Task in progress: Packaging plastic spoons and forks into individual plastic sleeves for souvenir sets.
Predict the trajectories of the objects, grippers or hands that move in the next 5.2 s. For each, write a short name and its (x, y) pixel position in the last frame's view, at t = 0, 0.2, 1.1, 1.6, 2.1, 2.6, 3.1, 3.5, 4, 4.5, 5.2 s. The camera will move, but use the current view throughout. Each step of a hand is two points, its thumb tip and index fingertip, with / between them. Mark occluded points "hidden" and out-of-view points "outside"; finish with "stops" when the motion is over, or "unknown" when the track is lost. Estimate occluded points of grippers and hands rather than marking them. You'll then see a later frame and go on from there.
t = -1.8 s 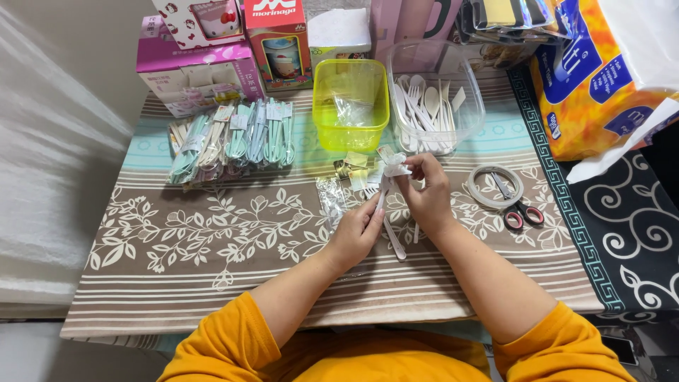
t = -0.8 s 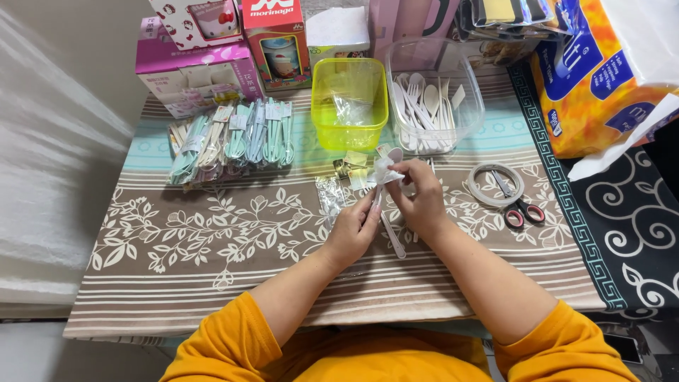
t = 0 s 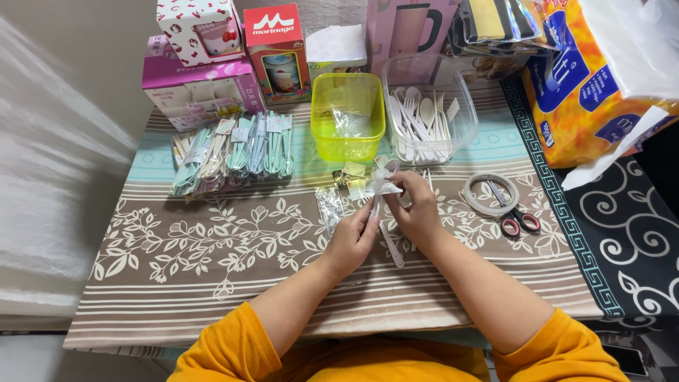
pale pink plastic spoon: (376, 207) (374, 206) (407, 191) (388, 187) (362, 193) (349, 191) (355, 193) (350, 191) (351, 189) (358, 183) (401, 180)
crumpled white tissue: (385, 184) (384, 185) (422, 167) (378, 198) (376, 220) (385, 211) (384, 206) (431, 181) (436, 208) stops
clear plastic sleeve: (332, 222) (332, 222) (332, 222) (332, 222) (332, 222) (332, 222) (332, 222) (332, 222) (332, 222) (332, 222) (323, 235)
left hand: (376, 220)/(378, 200) (374, 217)/(378, 201) (384, 219)/(387, 229) (376, 212)/(374, 229) (366, 196)/(371, 190) (347, 189)/(351, 188) (358, 196)/(361, 198) (352, 193)/(349, 189) (345, 190)/(348, 188) (352, 188)/(348, 187) (327, 210)/(323, 203)
right hand: (384, 186)/(389, 176) (377, 191)/(384, 183) (427, 165)/(421, 175) (375, 196)/(372, 192) (363, 206)/(379, 225) (371, 199)/(382, 215) (398, 186)/(380, 204) (425, 166)/(427, 169) (380, 197)/(384, 182) (385, 190)/(382, 185) (428, 167)/(420, 169)

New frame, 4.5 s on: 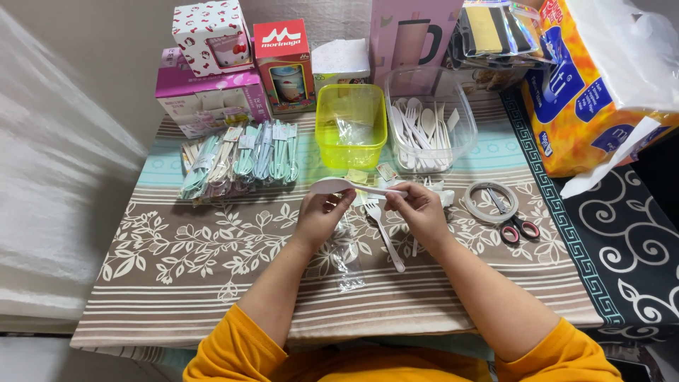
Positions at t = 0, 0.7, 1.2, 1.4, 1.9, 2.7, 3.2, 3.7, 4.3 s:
pale pink plastic spoon: (361, 188) (403, 185) (406, 182) (405, 182) (413, 170) (405, 186) (391, 190) (410, 181) (402, 182)
clear plastic sleeve: (343, 244) (326, 239) (318, 191) (320, 198) (305, 191) (327, 203) stops
left hand: (355, 193)/(351, 192) (330, 215)/(326, 208) (329, 191)/(338, 182) (330, 196)/(336, 187) (325, 188)/(326, 183) (346, 195)/(343, 192) (351, 198)/(348, 195) stops
right hand: (387, 194)/(384, 190) (428, 173)/(421, 175) (438, 172)/(424, 175) (438, 172)/(423, 176) (446, 172)/(434, 169) (441, 186)/(422, 181) (416, 186)/(401, 184) (451, 177)/(430, 175) (433, 180)/(415, 178)

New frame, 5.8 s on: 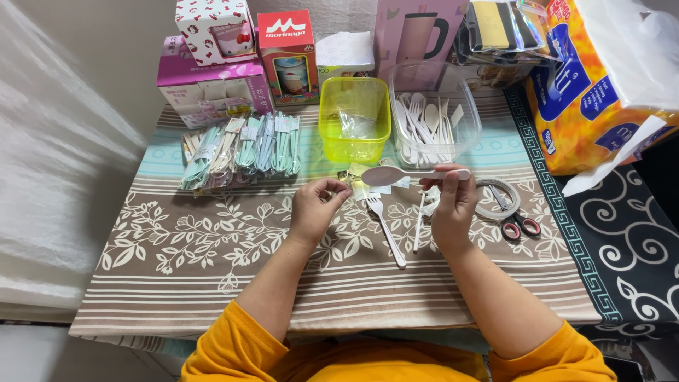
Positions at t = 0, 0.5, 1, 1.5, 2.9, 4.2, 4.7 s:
pale pink plastic spoon: (416, 175) (407, 178) (406, 180) (390, 187) (369, 192) (384, 184) (370, 190)
clear plastic sleeve: (334, 194) (336, 196) (336, 195) (339, 198) (354, 196) (368, 190) (368, 191)
left hand: (351, 193)/(348, 189) (353, 194)/(351, 187) (351, 190)/(350, 187) (354, 193)/(354, 187) (363, 202)/(363, 190) (358, 201)/(354, 186) (359, 198)/(356, 187)
right hand: (456, 174)/(436, 171) (439, 178)/(420, 175) (435, 179)/(418, 177) (417, 177)/(401, 179) (398, 186)/(400, 178) (421, 171)/(426, 166) (410, 174)/(409, 168)

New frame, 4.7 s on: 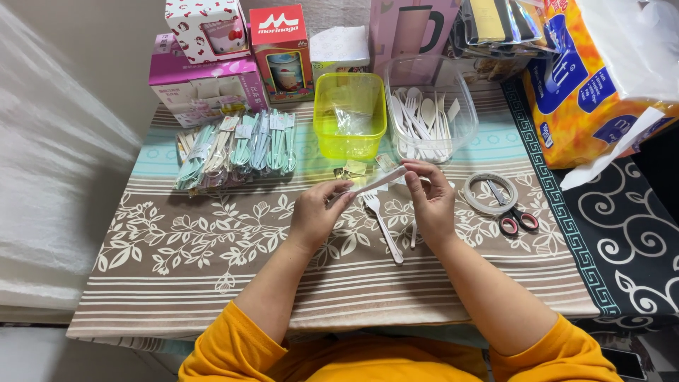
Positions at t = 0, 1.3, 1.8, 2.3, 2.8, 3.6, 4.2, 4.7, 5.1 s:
pale pink plastic spoon: (366, 188) (338, 192) (300, 214) stops
pale pink plastic fork: (383, 226) (383, 226) (383, 226) (378, 236) (363, 225) (361, 212) (368, 213) (374, 216) (374, 215)
crumpled white tissue: (441, 194) (441, 194) (428, 192) (424, 190) (381, 197) (372, 201) (382, 202) (413, 184) (396, 211)
clear plastic sleeve: (364, 189) (340, 191) (310, 212) stops
left hand: (355, 195)/(352, 184) (349, 191)/(350, 183) (333, 205)/(337, 186) (375, 238)/(379, 234) (370, 219)/(367, 186) (358, 216)/(372, 184) (373, 218)/(383, 189) (368, 218)/(379, 184) (372, 219)/(383, 199)
right hand: (406, 171)/(405, 165) (419, 162)/(418, 160) (433, 197)/(432, 187) (426, 187)/(421, 181) (382, 195)/(376, 186) (374, 206)/(381, 204) (382, 192)/(397, 209) (405, 172)/(408, 186) (381, 200)/(391, 208)

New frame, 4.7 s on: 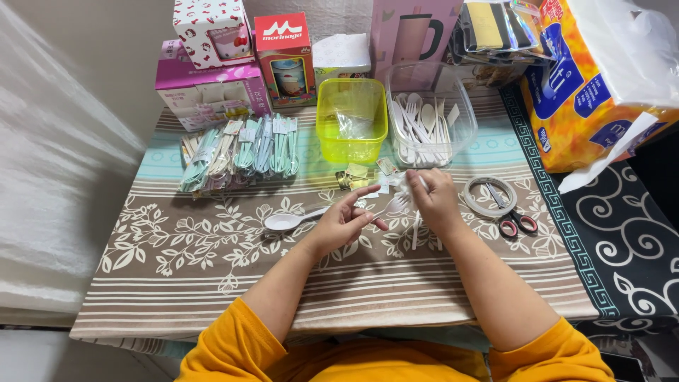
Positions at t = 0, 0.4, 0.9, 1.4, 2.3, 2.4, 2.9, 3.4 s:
pale pink plastic fork: (376, 216) (376, 216) (380, 225) (366, 201) (392, 187) (390, 190) (368, 211) (361, 199)
crumpled white tissue: (415, 183) (396, 207) (404, 199) (409, 192) (397, 201) (395, 203) (378, 220) (382, 213)
left hand: (370, 219)/(380, 185) (373, 221)/(384, 200) (378, 228)/(392, 219) (368, 209)/(372, 185) (378, 217)/(378, 223) (380, 216)/(379, 218) (366, 202)/(368, 199) (365, 202)/(370, 200)
right hand: (406, 174)/(408, 188) (383, 202)/(392, 209) (387, 193)/(400, 211) (417, 167)/(405, 183) (373, 192)/(384, 207) (377, 190)/(382, 204) (358, 224)/(370, 223) (364, 217)/(365, 213)

